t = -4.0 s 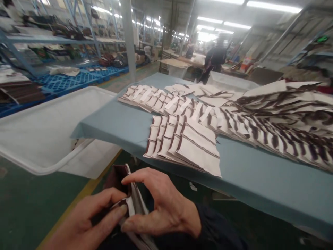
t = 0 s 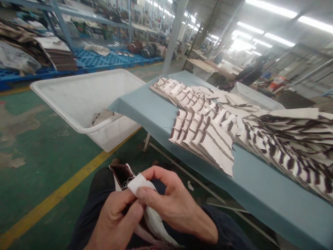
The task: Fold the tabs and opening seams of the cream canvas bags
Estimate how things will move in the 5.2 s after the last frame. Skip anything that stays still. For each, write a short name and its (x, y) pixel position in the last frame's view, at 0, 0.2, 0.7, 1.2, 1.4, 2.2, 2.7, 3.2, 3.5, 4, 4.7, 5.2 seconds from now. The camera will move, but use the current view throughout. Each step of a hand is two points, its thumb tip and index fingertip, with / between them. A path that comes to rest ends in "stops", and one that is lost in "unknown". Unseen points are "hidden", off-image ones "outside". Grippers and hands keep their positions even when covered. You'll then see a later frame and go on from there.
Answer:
cream canvas bag with brown lining: (134, 205) (141, 206) (134, 212) (140, 196) (140, 197) (137, 195) (136, 188) (139, 188) (139, 182) (137, 204) (138, 196) (139, 195)
white fabric strip: (146, 196) (156, 198) (157, 197) (158, 194) (158, 192) (157, 190) (160, 185) (161, 195) (161, 195) (154, 212) (149, 210) (147, 217)
left hand: (148, 192)/(145, 216) (138, 187)/(136, 204) (133, 208)/(122, 225) (147, 184)/(144, 199) (148, 184)/(145, 202) (142, 183)/(139, 201) (145, 191)/(141, 196) (139, 189)/(139, 199) (142, 185)/(141, 193) (134, 193)/(140, 202) (131, 189)/(140, 192) (129, 194)/(139, 195)
right hand: (130, 189)/(136, 189) (141, 176)/(141, 184) (144, 185)/(145, 198) (145, 193)/(151, 202) (142, 188)/(150, 194) (139, 193)/(147, 192) (137, 190)/(147, 189) (135, 192)/(147, 189) (140, 176)/(146, 183) (134, 206)/(134, 178) (134, 193)/(149, 193) (130, 181)/(151, 197)

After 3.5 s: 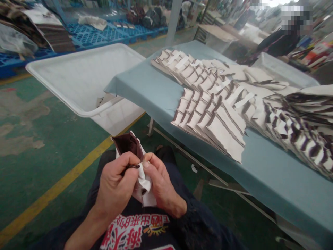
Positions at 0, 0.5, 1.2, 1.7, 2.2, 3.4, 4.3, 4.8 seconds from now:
cream canvas bag with brown lining: (133, 167) (125, 191) (129, 182) (131, 180) (129, 182) (143, 182) (144, 188) (128, 206)
white fabric strip: (146, 186) (140, 200) (137, 199) (134, 208) (137, 213) (138, 218) (134, 224) (100, 230)
left hand: (135, 170)/(135, 178) (122, 179)/(130, 188) (121, 174)/(131, 178) (124, 177)/(133, 179) (118, 179)/(131, 179) (140, 179)/(115, 199) (130, 189)/(109, 217) (90, 198)/(72, 224)
right hand: (131, 162)/(142, 167) (121, 194)/(122, 163) (125, 179)/(141, 178) (114, 168)/(143, 183) (123, 188)/(143, 189) (135, 201)/(138, 196) (119, 213)/(140, 194) (128, 204)/(146, 177)

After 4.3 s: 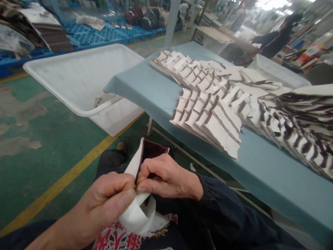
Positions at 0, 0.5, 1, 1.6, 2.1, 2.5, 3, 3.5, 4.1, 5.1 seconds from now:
cream canvas bag with brown lining: (146, 182) (130, 199) (135, 180) (135, 161) (156, 166) (155, 161) (150, 177) (146, 183) (142, 187) (137, 189)
white fabric strip: (136, 214) (103, 221) (116, 197) (131, 167) (141, 174) (146, 177) hidden hidden hidden hidden
left hand: (133, 181)/(112, 208) (94, 190)/(76, 216) unknown
right hand: (123, 204)/(142, 188) (130, 197)/(147, 172) (140, 176)/(166, 158) (155, 140)/(168, 140) (165, 155)/(165, 157) (167, 148)/(171, 150) (142, 159)/(159, 154) (145, 157)/(156, 159) (141, 162)/(154, 161) (139, 161)/(144, 160)

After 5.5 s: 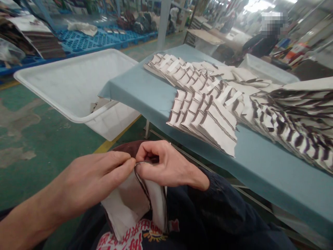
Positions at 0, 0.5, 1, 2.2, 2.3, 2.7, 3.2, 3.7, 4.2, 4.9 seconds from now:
cream canvas bag with brown lining: (136, 194) (138, 197) (138, 200) (129, 195) (131, 193) (144, 190) (147, 195) (145, 198) (146, 195) (141, 199)
left hand: (119, 169)/(136, 170) (118, 167)/(129, 167) unknown
right hand: (135, 172)/(142, 168) (134, 176)/(141, 172) (137, 172)/(141, 175) (138, 181)/(155, 167) (135, 185)/(154, 171) (120, 202)/(147, 175) (116, 196)/(140, 167) (127, 189)/(148, 171) (142, 169)/(144, 171) (134, 175)/(144, 172)

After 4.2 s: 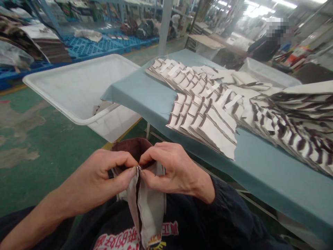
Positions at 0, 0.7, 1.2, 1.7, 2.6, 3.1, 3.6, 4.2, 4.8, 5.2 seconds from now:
cream canvas bag with brown lining: (143, 196) (138, 199) (136, 198) (136, 200) (137, 201) (142, 198) (142, 199) (141, 203) (135, 193) (138, 197)
left hand: (133, 168)/(129, 184) (131, 171)/(126, 185) (126, 173)/(122, 180) (129, 176)/(117, 182) (123, 168)/(118, 180) (124, 173)/(136, 181) (130, 170)/(124, 182) (132, 173)/(122, 188) unknown
right hand: (140, 170)/(142, 172) (132, 176)/(142, 173) (134, 164)/(133, 168) (136, 165)/(134, 169) (131, 172)/(136, 171) (133, 176)/(140, 174) (141, 176)/(143, 176) (137, 180)/(141, 183) (148, 171)/(159, 167) (129, 200)/(151, 178)

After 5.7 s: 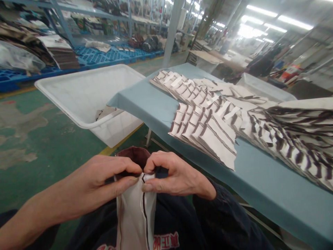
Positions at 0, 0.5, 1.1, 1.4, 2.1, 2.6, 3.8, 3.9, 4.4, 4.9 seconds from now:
cream canvas bag with brown lining: (135, 205) (137, 205) (132, 201) (133, 201) (132, 204) (137, 207) (133, 207) (133, 207) (131, 211) (134, 210)
left hand: (136, 173)/(143, 184) (130, 170)/(132, 183) (132, 167)/(128, 183) (130, 170)/(127, 188) (131, 170)/(127, 187) (137, 180)/(124, 194) (123, 172)/(126, 184) (120, 172)/(124, 183) (117, 171)/(115, 186) unknown
right hand: (129, 202)/(150, 182) (125, 196)/(146, 181) (136, 178)/(146, 178) (136, 171)/(146, 176) (139, 176)/(147, 177) (129, 193)/(147, 187) (134, 179)/(140, 178) (132, 179)/(138, 179) (130, 180)/(138, 179) (135, 181)/(145, 182)

